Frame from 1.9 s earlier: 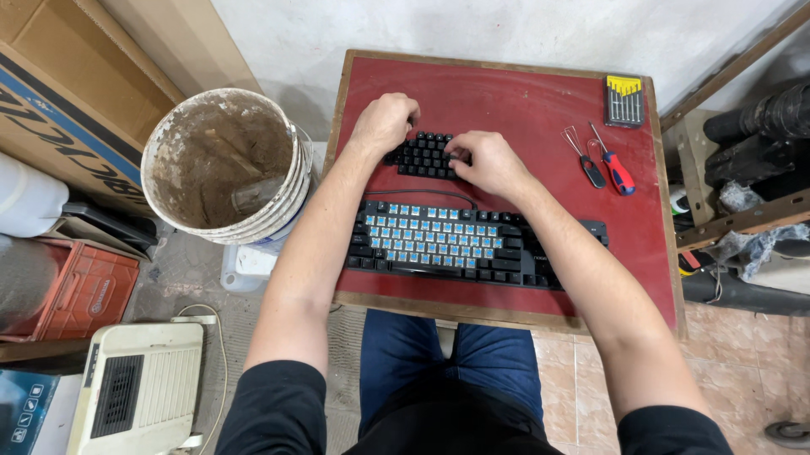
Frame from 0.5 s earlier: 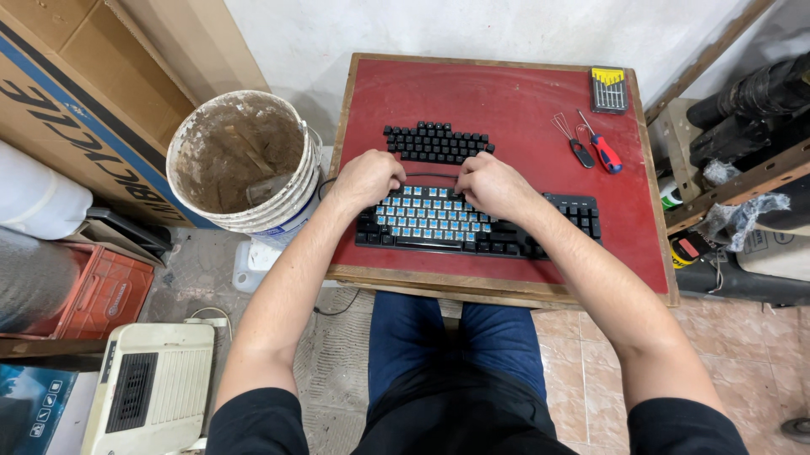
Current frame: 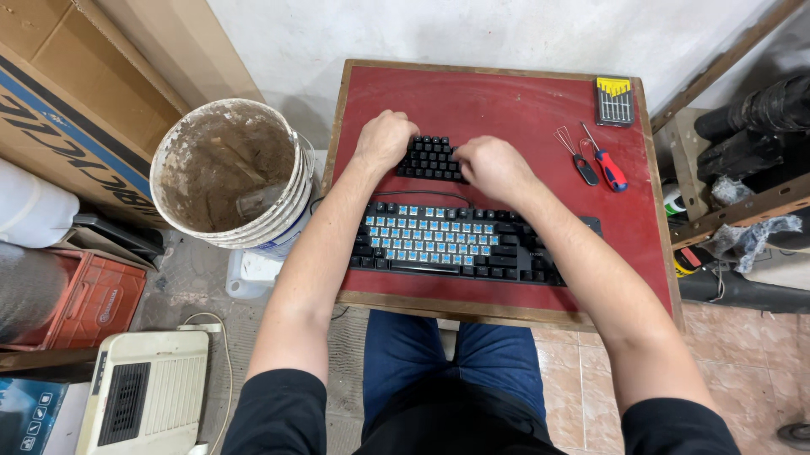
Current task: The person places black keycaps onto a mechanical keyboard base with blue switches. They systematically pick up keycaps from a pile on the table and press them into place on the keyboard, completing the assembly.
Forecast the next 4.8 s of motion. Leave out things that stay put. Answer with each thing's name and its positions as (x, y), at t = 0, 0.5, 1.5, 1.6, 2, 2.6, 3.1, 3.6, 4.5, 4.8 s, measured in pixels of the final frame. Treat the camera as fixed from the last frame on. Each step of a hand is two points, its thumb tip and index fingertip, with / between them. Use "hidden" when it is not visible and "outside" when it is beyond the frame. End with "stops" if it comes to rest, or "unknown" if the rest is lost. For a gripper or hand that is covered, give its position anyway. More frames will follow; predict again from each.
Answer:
black keycap: (416, 139) (418, 130) (401, 194) (401, 195) (400, 198) (402, 197) (403, 196) (402, 197) (402, 197) hidden
black keycap: (444, 140) (447, 135) (436, 194) (438, 194) (437, 198) (439, 200) (440, 199) (440, 200) (440, 200) hidden
black keycap: (427, 139) (427, 139) (427, 139) (427, 139) (427, 139) (427, 139) (427, 139) (427, 139) (416, 130) (407, 190)
black keycap: (435, 140) (435, 140) (435, 140) (435, 140) (435, 140) (435, 140) (435, 140) (435, 140) (432, 138) (423, 190)
left hand: (413, 138)/(413, 142) (415, 128)/(413, 128) (398, 198)/(410, 186) (399, 200)/(409, 187) (398, 203)/(408, 192) (400, 203)/(407, 193) (399, 201)/(407, 196) (419, 139)/(420, 140) (414, 142)/(414, 133) (407, 193)/(409, 184)
right hand: (465, 165)/(460, 161) (451, 138)/(448, 133) (441, 205)/(437, 192) (442, 204)/(437, 192) (441, 206)/(438, 197) (442, 206)/(441, 202) (447, 205)/(445, 202) (457, 152)/(450, 150) (434, 151)/(435, 140) (431, 199)/(428, 187)

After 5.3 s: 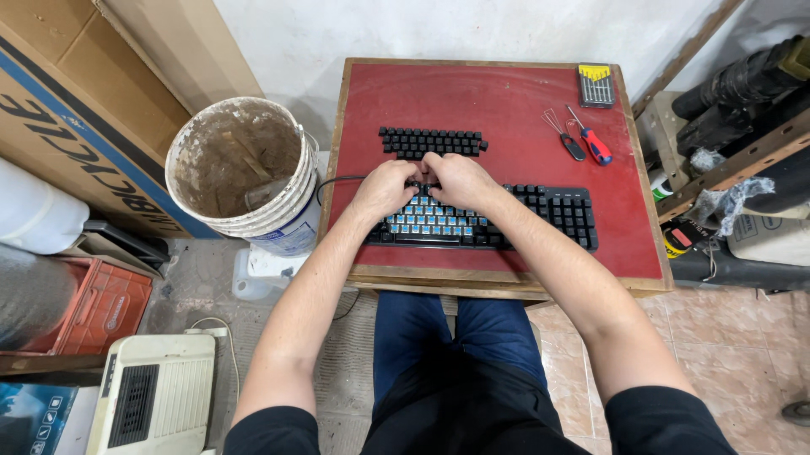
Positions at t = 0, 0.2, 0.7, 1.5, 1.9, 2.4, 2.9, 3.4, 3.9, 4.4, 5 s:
black keycap: (413, 185) (418, 184) (417, 188) (425, 173) (427, 169) (425, 187) (424, 188) (419, 190) hidden hidden hidden
black keycap: (428, 185) (446, 177) (450, 188) (444, 190) (445, 189) (443, 189) (442, 189) (428, 190) hidden hidden hidden
left hand: (415, 193)/(416, 183) (414, 193)/(417, 183) (412, 195)/(418, 185) (424, 177)/(426, 170) (428, 171)/(433, 166) (424, 193)/(430, 184) (426, 199)/(428, 186) (406, 193)/(406, 191) (396, 189)/(411, 187) (388, 190)/(401, 183) (407, 191)/(410, 184)
right hand: (431, 194)/(429, 175) (447, 183)/(448, 173) (453, 194)/(451, 191) (452, 197)/(449, 191) (451, 197)/(449, 191) (450, 199)/(448, 192) (452, 198)/(447, 189) (452, 198)/(451, 195) stops

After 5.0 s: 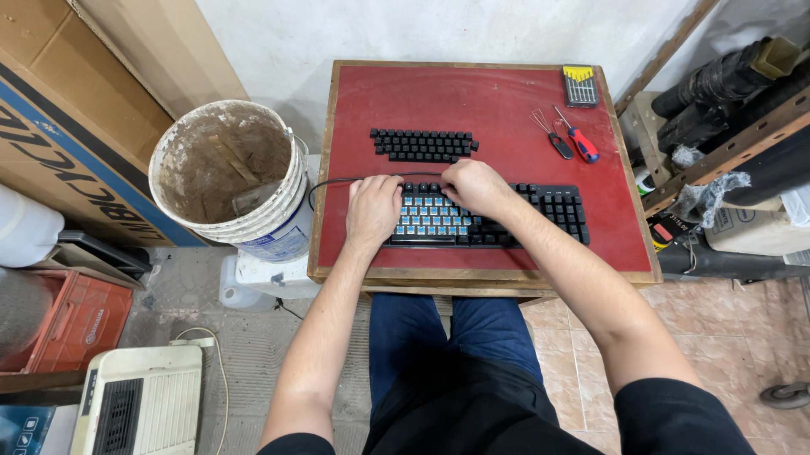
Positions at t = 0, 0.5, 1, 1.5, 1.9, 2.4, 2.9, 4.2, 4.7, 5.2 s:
black keycap: (475, 145) (475, 147) (482, 153) (484, 206) (483, 206) hidden hidden hidden hidden hidden
black keycap: hidden (469, 137) (469, 137) (469, 137) (469, 137) (468, 135) (472, 172) (479, 200) (476, 194) hidden
black keycap: hidden (373, 133) (373, 133) (373, 133) (373, 133) (373, 133) (373, 133) (373, 138) (374, 131) (367, 180)
left hand: (399, 189)/(402, 181) (398, 189)/(401, 183) (395, 190)/(400, 183) (394, 189)/(399, 183) (393, 189)/(398, 183) (392, 191)/(399, 183) (392, 191)/(397, 182) (366, 144)/(373, 138) (367, 132)/(372, 133) (366, 185)/(368, 177)
right hand: (448, 191)/(447, 190) (486, 150)/(477, 147) (488, 158)/(486, 152) (489, 209)/(485, 205) (499, 211)/(489, 211) (480, 143)/(470, 139) (490, 157)/(491, 151) (487, 201)/(479, 199) stops

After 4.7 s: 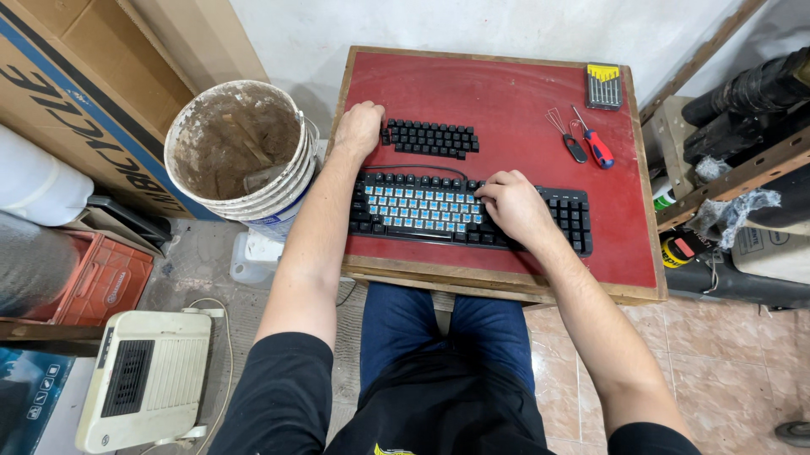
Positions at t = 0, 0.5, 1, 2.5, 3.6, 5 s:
black keycap: (382, 120) (368, 170) (363, 188) hidden hidden hidden
black keycap: (391, 123) (391, 123) (391, 123) (391, 126) (378, 187) (375, 187)
black keycap: (471, 129) (471, 129) (471, 129) (471, 132) (467, 195) (470, 194)
left hand: (376, 121)/(381, 122) (367, 174)/(369, 167) (363, 188)/(365, 185) (379, 127)/(383, 126) (378, 190)/(378, 186) (364, 182)/(373, 185)
right hand: (489, 200)/(481, 195) (484, 202)/(482, 194) (485, 203)/(482, 200) (485, 137)/(473, 133) (472, 198)/(470, 196) (484, 191)/(476, 192)

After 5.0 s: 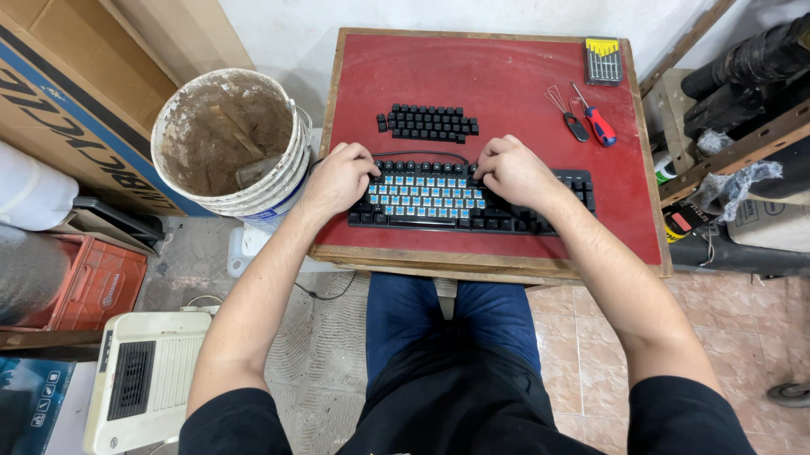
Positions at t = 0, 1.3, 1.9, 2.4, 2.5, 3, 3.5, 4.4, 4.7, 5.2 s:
black keycap: (396, 107) (396, 146) (394, 178) (390, 180) (390, 178) hidden hidden hidden hidden hidden
black keycap: (459, 110) (460, 150) (463, 182) (465, 183) (466, 181) hidden hidden hidden hidden hidden
black keycap: (405, 107) (405, 107) (405, 107) (405, 107) (405, 107) (408, 107) (402, 108) (404, 181) stops
black keycap: (451, 110) (451, 110) (451, 110) (451, 110) (451, 110) (457, 110) (463, 111) (456, 183) stops
left hand: (364, 173)/(373, 176) (392, 152)/(395, 143) (394, 183)/(394, 180) (388, 184)/(388, 183) (385, 182)/(385, 181) (395, 116)/(399, 117) (398, 114)/(398, 106) (398, 184)/(402, 181) stops
right hand: (489, 177)/(480, 179) (469, 157)/(466, 149) (469, 187)/(471, 184) (472, 186)/(472, 184) (475, 181)/(474, 181) (472, 118)/(464, 114) (467, 114)/(466, 108) (462, 185)/(463, 183) (459, 189)/(460, 185) (469, 184)/(464, 185)

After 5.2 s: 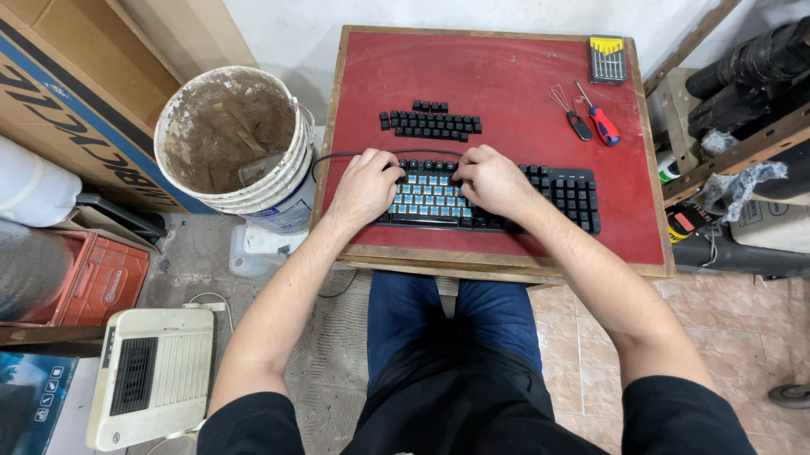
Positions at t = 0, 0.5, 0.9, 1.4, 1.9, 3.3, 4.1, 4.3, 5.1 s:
black keycap: (416, 105) (416, 105) (418, 104) (410, 97) (417, 175) hidden hidden hidden hidden
black keycap: (443, 107) (443, 107) (449, 106) (453, 106) (444, 177) hidden hidden hidden hidden
black keycap: (425, 106) (425, 106) (425, 106) (425, 106) (425, 106) (425, 104) (427, 178) (427, 181) hidden
black keycap: (434, 106) (434, 106) (434, 106) (434, 106) (434, 106) (445, 101) (438, 178) (439, 182) hidden
left hand: (392, 181)/(399, 176) (395, 157)/(402, 154) (410, 109)/(415, 111) (409, 105)/(407, 98) (417, 182)/(415, 178) (426, 109)/(423, 103) (424, 180)/(427, 176) (423, 181)/(425, 180) (378, 121)/(389, 117)
right hand: (468, 181)/(463, 182) (471, 181)/(464, 182) (467, 114)/(457, 108) (456, 112)/(459, 107) (450, 180)/(448, 175) (447, 110)/(448, 108) (442, 179)/(442, 178) (447, 182)/(446, 181) (503, 127)/(488, 123)

